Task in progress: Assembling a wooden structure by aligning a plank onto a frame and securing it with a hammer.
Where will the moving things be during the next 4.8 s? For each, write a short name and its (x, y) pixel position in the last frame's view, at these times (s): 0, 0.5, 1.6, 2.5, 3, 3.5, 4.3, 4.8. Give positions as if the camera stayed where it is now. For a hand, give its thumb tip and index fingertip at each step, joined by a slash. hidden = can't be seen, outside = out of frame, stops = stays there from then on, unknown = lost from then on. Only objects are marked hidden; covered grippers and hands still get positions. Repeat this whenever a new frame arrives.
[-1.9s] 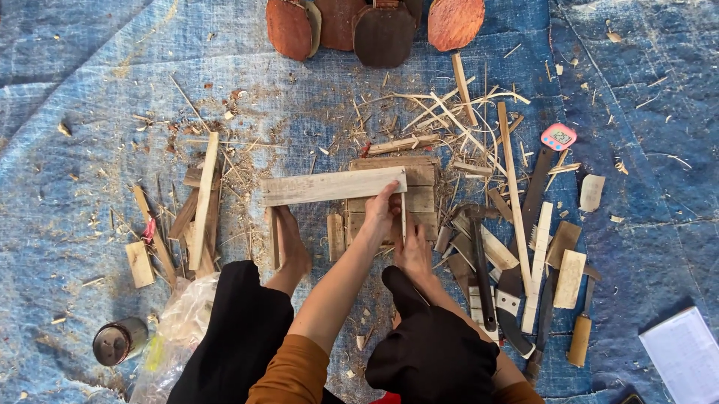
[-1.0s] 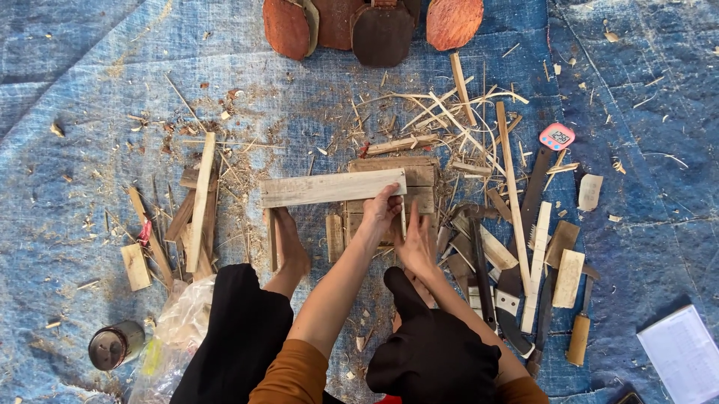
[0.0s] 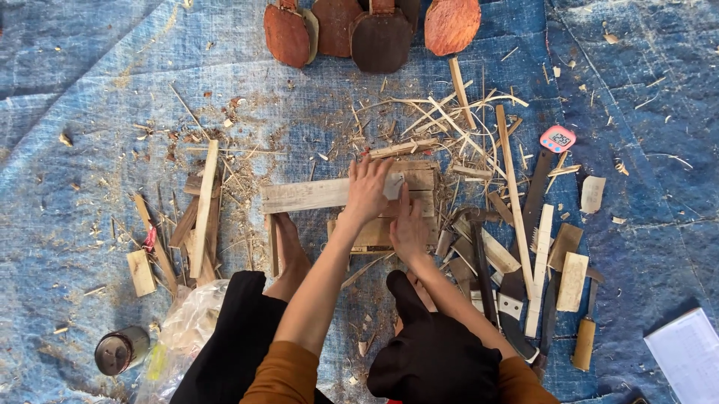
left hand: (378, 199)/(390, 162) (395, 205)/(399, 171) (396, 209)/(399, 176) (400, 206)/(402, 175) (403, 206)/(402, 173) stops
right hand: (398, 221)/(406, 185) (399, 219)/(407, 184) (399, 228)/(410, 201) (400, 226)/(402, 201) stops

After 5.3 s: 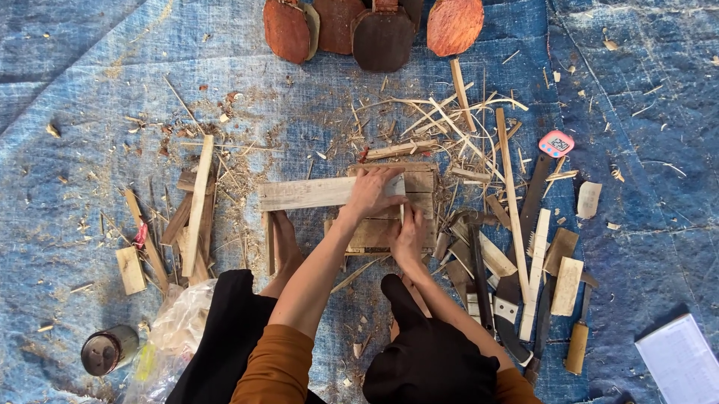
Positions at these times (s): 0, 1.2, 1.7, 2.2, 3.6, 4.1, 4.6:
short thin wooden board: (402, 214) (409, 230) (408, 212) (406, 213) (403, 216) (404, 229) (404, 229)
claw hammer with dark handle: (479, 267) (479, 267) (479, 267) (479, 267) (479, 267) (477, 260) (480, 252)
right hand: (397, 220)/(402, 199) (421, 244)/(436, 226) (409, 240)/(418, 217) (404, 234)/(411, 214) (401, 227)/(406, 205) (467, 263)/(482, 250) (476, 270)/(490, 261)

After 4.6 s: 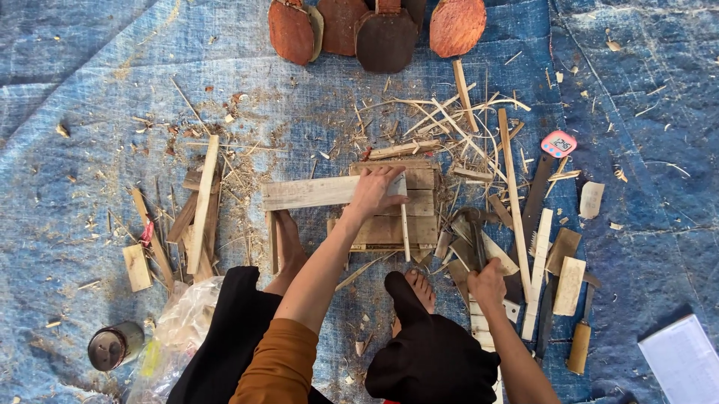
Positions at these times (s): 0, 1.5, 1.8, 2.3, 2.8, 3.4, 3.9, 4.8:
claw hammer with dark handle: (480, 254) (426, 214) (426, 212) (419, 213) (411, 214) (432, 210) (419, 209) (420, 214)
left hand: (407, 203)/(403, 170) (406, 202)/(401, 174) (407, 202)/(402, 176) (409, 202)/(400, 178) (397, 204)/(395, 183) (406, 203)/(402, 171) (404, 203)/(396, 181) (404, 202)/(398, 173)
right hand: (476, 272)/(490, 263) (420, 236)/(426, 229) (421, 234)/(426, 229) (419, 238)/(427, 229) (418, 240)/(428, 221) (427, 234)/(432, 223) (419, 235)/(426, 224) (420, 240)/(426, 229)

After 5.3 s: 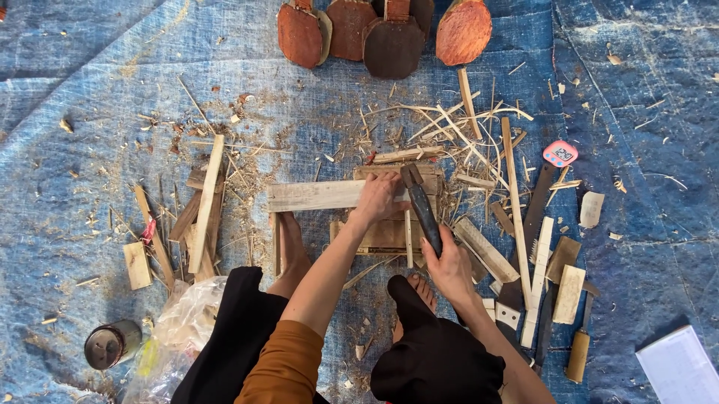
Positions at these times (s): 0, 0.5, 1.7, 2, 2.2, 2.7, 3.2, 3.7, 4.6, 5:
claw hammer with dark handle: (426, 217) (429, 213) (426, 218) (427, 218) (428, 214) (432, 221) (430, 222) (419, 219) (429, 218) (433, 234)
right hand: (425, 239)/(432, 229) (428, 239)/(435, 227) (429, 243)/(437, 232) (430, 247)/(437, 234) (429, 246)/(434, 235) (429, 248)/(437, 236) (428, 245)/(437, 231) (431, 249)/(439, 230) (428, 242)/(431, 238) (429, 256)/(436, 248)

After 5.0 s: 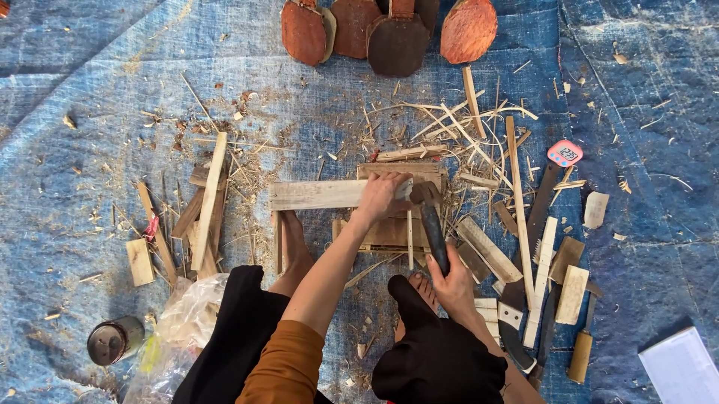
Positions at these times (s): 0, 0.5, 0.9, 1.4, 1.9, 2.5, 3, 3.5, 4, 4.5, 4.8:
claw hammer with dark handle: (434, 233) (438, 229) (433, 222) (430, 219) (437, 213) (428, 215) (429, 215) (439, 219) (431, 220) (419, 222) (430, 221)
right hand: (430, 256)/(437, 247) (434, 254)/(441, 243) (430, 248)/(436, 238) (427, 242)/(433, 233) (432, 239)/(437, 229) (428, 238)/(432, 231) (427, 242)/(432, 233) (431, 244)/(437, 234) stops

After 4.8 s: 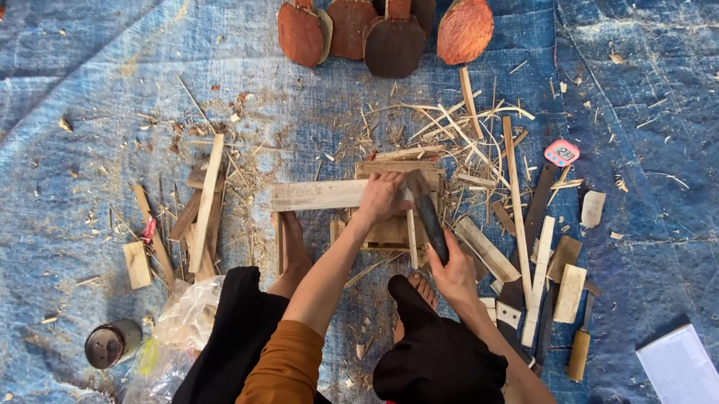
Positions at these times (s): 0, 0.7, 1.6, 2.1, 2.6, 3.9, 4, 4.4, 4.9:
claw hammer with dark handle: (430, 222) (435, 220) (430, 226) (439, 220) (438, 222) (444, 229) (443, 231) (438, 228) (438, 226)
right hand: (429, 248)/(437, 231) (431, 244)/(435, 233) (429, 245)/(436, 235) (434, 247)/(443, 230) (454, 249)/(453, 226) (444, 256)/(447, 243) (441, 259)/(445, 250) (436, 254)/(441, 246) (433, 249)/(438, 246)

